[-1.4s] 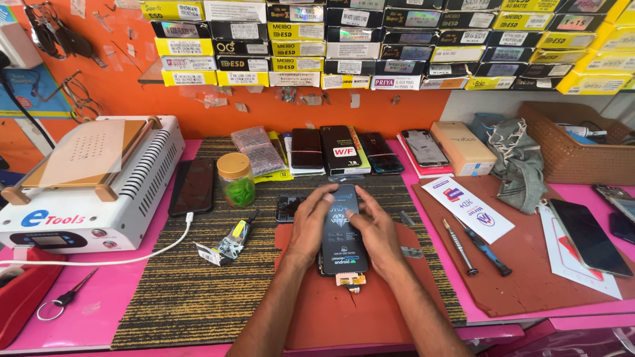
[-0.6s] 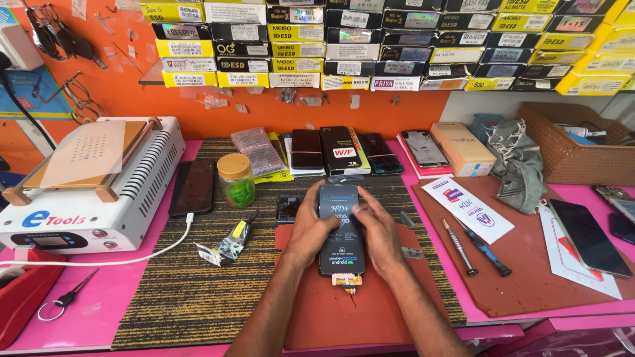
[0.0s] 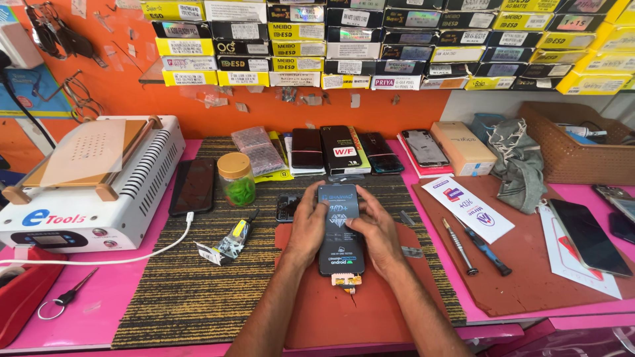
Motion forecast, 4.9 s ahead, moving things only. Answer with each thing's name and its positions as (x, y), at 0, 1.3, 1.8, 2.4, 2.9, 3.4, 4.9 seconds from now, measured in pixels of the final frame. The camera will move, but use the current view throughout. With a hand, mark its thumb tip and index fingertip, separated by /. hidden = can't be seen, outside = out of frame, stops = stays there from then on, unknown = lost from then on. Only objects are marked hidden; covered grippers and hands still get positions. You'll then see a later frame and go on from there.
left hand: (325, 202)/(325, 181) (336, 211)/(327, 181) (342, 224)/(328, 180) (330, 209)/(324, 180) (328, 203)/(327, 181) (315, 188)/(328, 183) (314, 186)/(329, 183)
right hand: (351, 220)/(357, 189) (353, 213)/(358, 189) (350, 218)/(358, 189) (351, 219)/(359, 190) (352, 216)/(358, 189) (363, 202)/(356, 187) (360, 205)/(356, 189)

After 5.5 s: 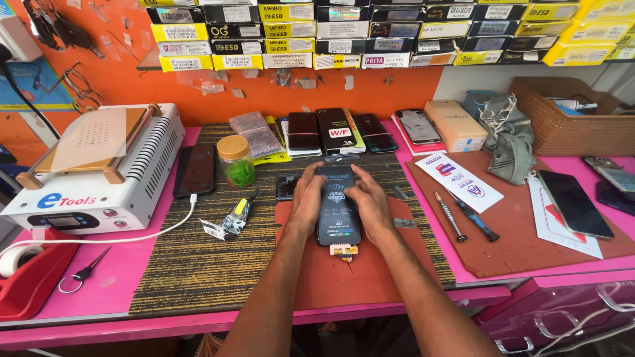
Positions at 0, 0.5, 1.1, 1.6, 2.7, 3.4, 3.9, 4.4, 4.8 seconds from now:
left hand: (322, 178)/(325, 164) (327, 189)/(322, 164) (326, 190)/(322, 163) (322, 182)/(323, 165) (327, 187)/(324, 161) (321, 180)/(324, 165) stops

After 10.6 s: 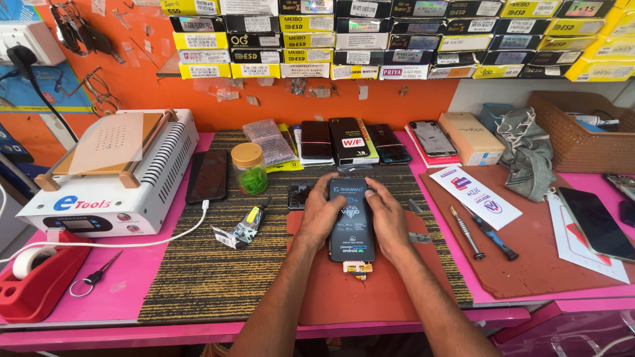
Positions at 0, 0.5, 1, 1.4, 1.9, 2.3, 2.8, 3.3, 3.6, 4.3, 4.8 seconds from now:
left hand: (344, 199)/(337, 174) (335, 189)/(339, 175) (333, 194)/(337, 175) (334, 194)/(338, 175) (334, 194)/(338, 175) (334, 194)/(338, 174) (333, 196)/(338, 176) (334, 195)/(337, 174) (334, 195)/(337, 175) (334, 196)/(337, 175) (338, 198)/(337, 174)

